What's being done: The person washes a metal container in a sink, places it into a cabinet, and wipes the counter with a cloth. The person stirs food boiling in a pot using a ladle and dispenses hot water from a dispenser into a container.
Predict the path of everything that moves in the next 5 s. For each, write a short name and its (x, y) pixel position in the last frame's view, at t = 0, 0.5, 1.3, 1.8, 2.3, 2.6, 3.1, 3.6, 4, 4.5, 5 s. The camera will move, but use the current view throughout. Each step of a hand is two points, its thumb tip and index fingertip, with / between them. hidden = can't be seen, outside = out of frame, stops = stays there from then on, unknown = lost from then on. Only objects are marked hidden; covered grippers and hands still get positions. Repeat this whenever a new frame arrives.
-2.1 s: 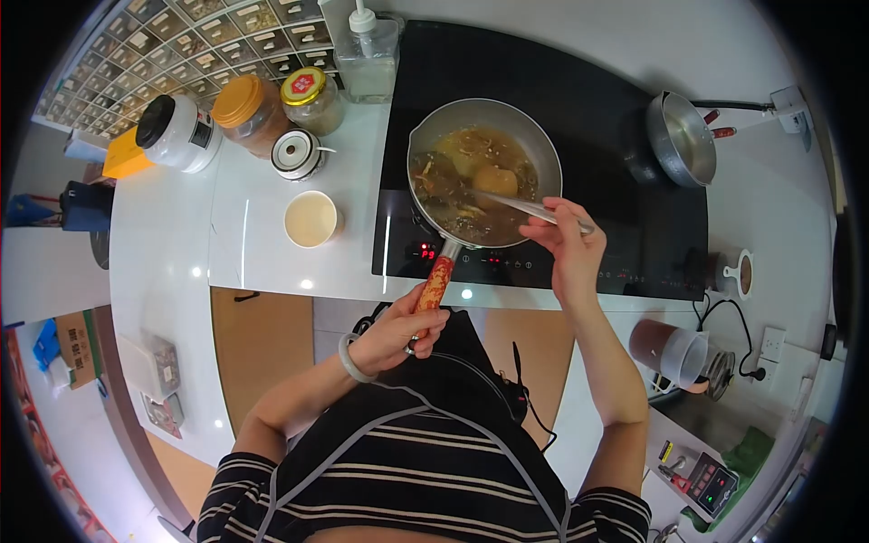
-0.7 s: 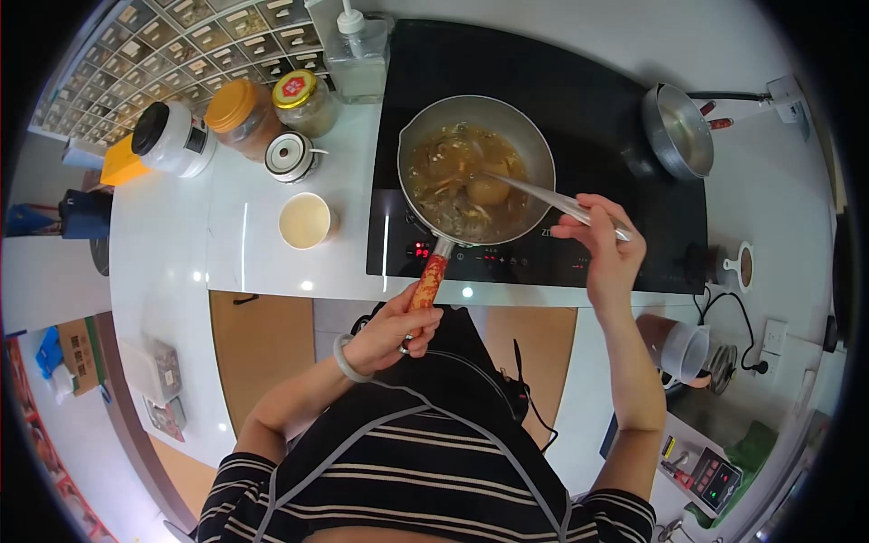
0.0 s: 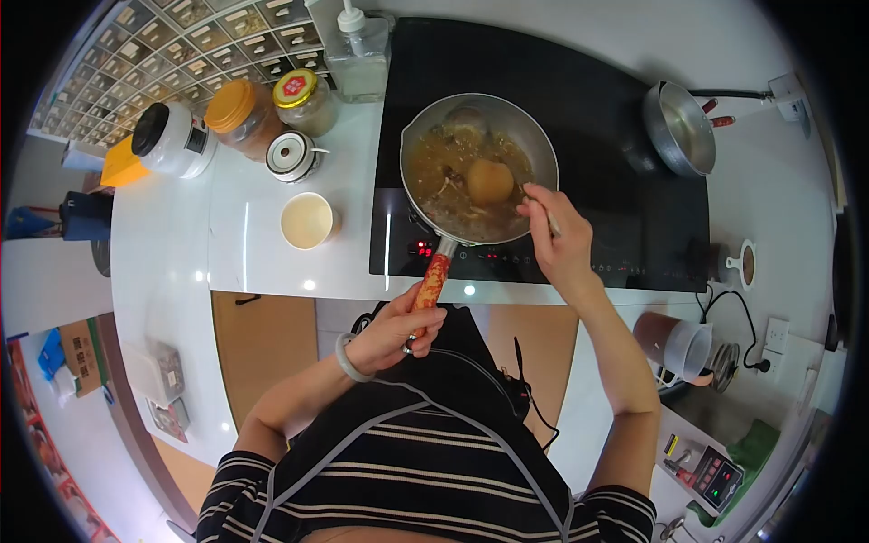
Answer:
steel ladle: (508, 163) (542, 185) (538, 218) (558, 213) (517, 191) (484, 173) (502, 218) (527, 252) (483, 190) (518, 196) (517, 168)
right hand: (532, 205)/(528, 190) (618, 221)/(600, 206) (575, 305)/(558, 283) (585, 261)/(581, 243) (580, 223)/(566, 208) (526, 247)/(507, 229) (558, 312)/(539, 291) (587, 331)/(564, 317) (537, 267)/(511, 250) (555, 278)/(541, 261) (564, 174)/(548, 169)

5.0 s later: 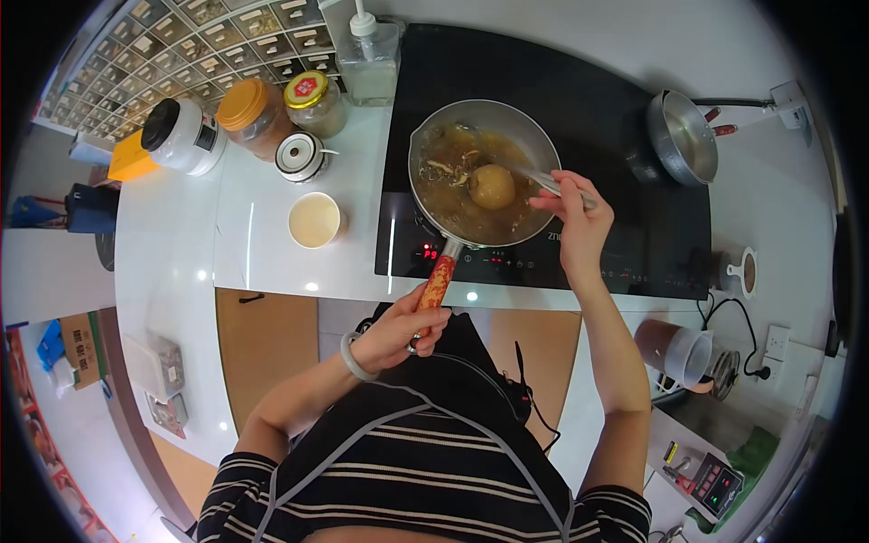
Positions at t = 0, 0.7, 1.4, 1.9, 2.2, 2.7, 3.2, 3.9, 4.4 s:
steel ladle: (523, 172) (520, 168) (569, 192) (549, 215) (527, 215) (508, 262) (543, 167) (512, 241) (495, 205)
left hand: (448, 315)/(451, 292) (446, 314)/(454, 282) (447, 313)/(453, 286) (447, 312)/(453, 288) (447, 313)/(453, 284) (445, 315)/(453, 283) (447, 313)/(455, 283) (446, 314)/(454, 284) (410, 289)/(424, 278)
right hand: (568, 179)/(552, 174) (565, 172)/(552, 167) (609, 246)/(603, 231) (565, 261)/(565, 244) (562, 291)/(559, 273) (542, 338)/(532, 321) (568, 245)/(551, 219) (552, 300)/(541, 282) (533, 285)/(514, 265)

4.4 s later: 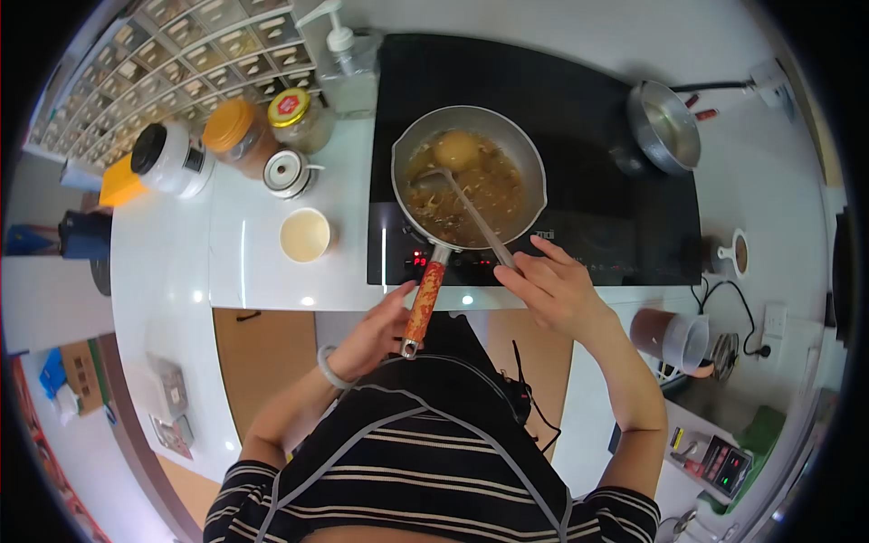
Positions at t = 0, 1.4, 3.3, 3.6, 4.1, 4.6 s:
steel ladle: (471, 212) (539, 247) stops
small clear measuring cup: hidden hidden hidden hidden (622, 537) (640, 482)
left hand: (400, 297)/(414, 285) (563, 471)/(570, 459) (595, 514)/(615, 497) (607, 528)/(624, 516) (593, 538)/(630, 507) (605, 480)/(644, 454)
right hand: (520, 285)/(498, 267) (533, 506)/(552, 505) unknown

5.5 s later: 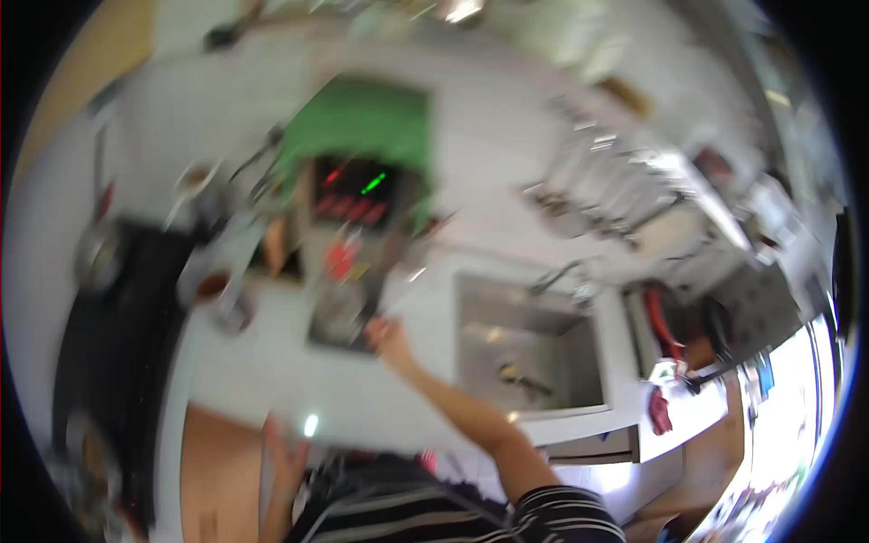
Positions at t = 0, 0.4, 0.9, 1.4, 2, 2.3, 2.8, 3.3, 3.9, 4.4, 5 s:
large translucent plastic jug: (682, 126) (682, 126) (684, 121) (463, 381) (437, 331) (415, 293) stops
white steel-lined thermos jar: (554, 35) (554, 35) (554, 35) (554, 35) (554, 35) (554, 35) (554, 35) (554, 35) (486, 339) (530, 430) (537, 410)
white thermos lid: (569, 0) (569, 0) (569, 0) (569, 0) (569, 0) (569, 0) (569, 0) (569, 0) (519, 304) (546, 412) (608, 382)
left hand: (306, 444)/(274, 418) (294, 426)/(262, 401) (357, 444)/(315, 412) (461, 401)/(425, 352) (383, 381)/(388, 379) (339, 423)/(343, 418) (361, 405)/(362, 396) (368, 412)/(364, 399) (431, 440)/(380, 325) (510, 439)/(516, 381) (493, 436)/(499, 384)
right hand: (369, 326)/(377, 329) (693, 160)/(713, 165) (679, 127)/(697, 133) (495, 392)/(479, 382) (457, 344)/(458, 353) (428, 304)/(429, 314) (536, 253)/(544, 240) (540, 11)/(617, 9) (511, 392)/(571, 272) (532, 437)/(558, 387) (591, 410)/(620, 353)

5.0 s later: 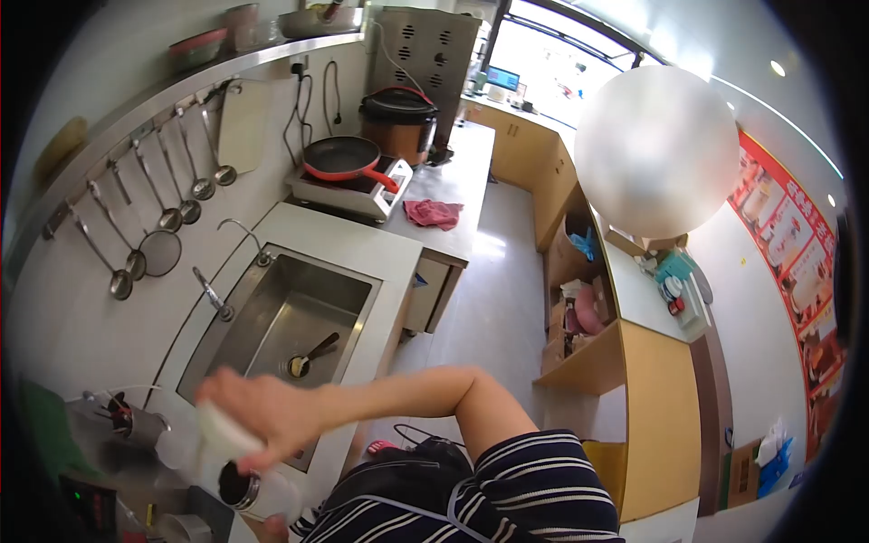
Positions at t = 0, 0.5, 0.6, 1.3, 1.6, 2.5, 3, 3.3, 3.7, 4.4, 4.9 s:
small clear measuring cup: (181, 529) (181, 529) (181, 529) (181, 529) (184, 531) (259, 527) stops
white steel-lined thermos jar: (253, 489) outside outside hidden hidden outside outside outside outside (222, 488) outside
white thermos lid: (228, 428) (68, 175) (63, 133) hidden hidden hidden hidden hidden hidden hidden hidden
left hand: (281, 517)/(240, 475) outside outside outside outside (199, 539)/outside (199, 534)/outside (198, 541)/outside outside (200, 491)/(222, 467) outside
right hand: (249, 469)/(203, 389) (71, 118)/(108, 67) (62, 132)/(90, 78) (185, 529)/(165, 502) (200, 536)/(197, 531) (132, 542)/(118, 537) outside (134, 539)/(116, 534) (226, 468)/(209, 459) (288, 390)/(273, 380) (277, 523)/(257, 505)

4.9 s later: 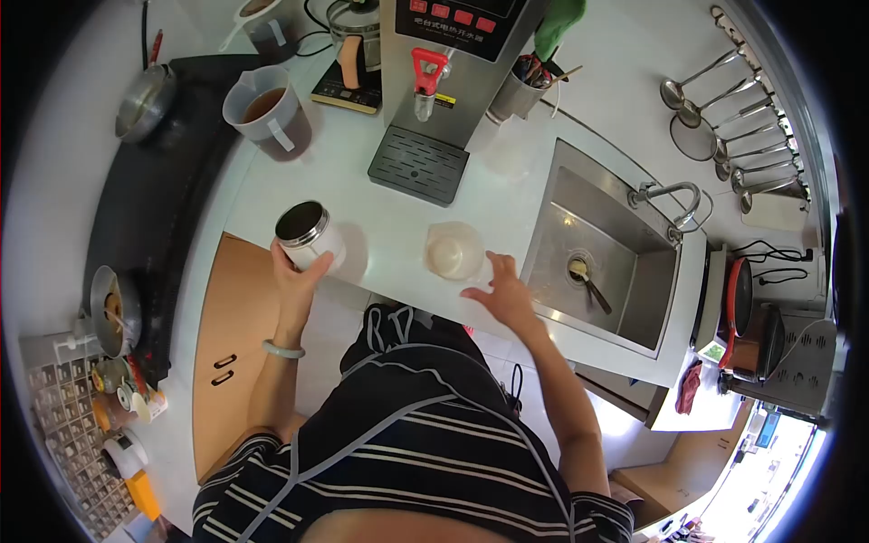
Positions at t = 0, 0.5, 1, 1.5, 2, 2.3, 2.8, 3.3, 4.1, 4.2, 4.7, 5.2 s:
small clear measuring cup: (454, 251) (453, 213) (464, 263) (457, 255) stops
white steel-lined thermos jar: (310, 235) (315, 244) (404, 154) (414, 136) (412, 135) (413, 138) (413, 147) stops
red dispenser tap lever: (428, 69) (428, 69) (428, 69) (428, 69) (420, 73) (422, 72) (414, 82) stops
left hand: (331, 256)/(297, 227) (336, 271)/(301, 230) (417, 183)/(382, 140) (431, 165)/(393, 120) (427, 164)/(388, 121) (426, 164)/(388, 124) (427, 170)/(393, 134) stops
right hand: (472, 284)/(490, 259) (463, 246)/(474, 251) (471, 293)/(480, 293) (480, 282)/(506, 259) (411, 62)/(421, 43) (420, 67)/(425, 57) (409, 86)/(410, 72) stops

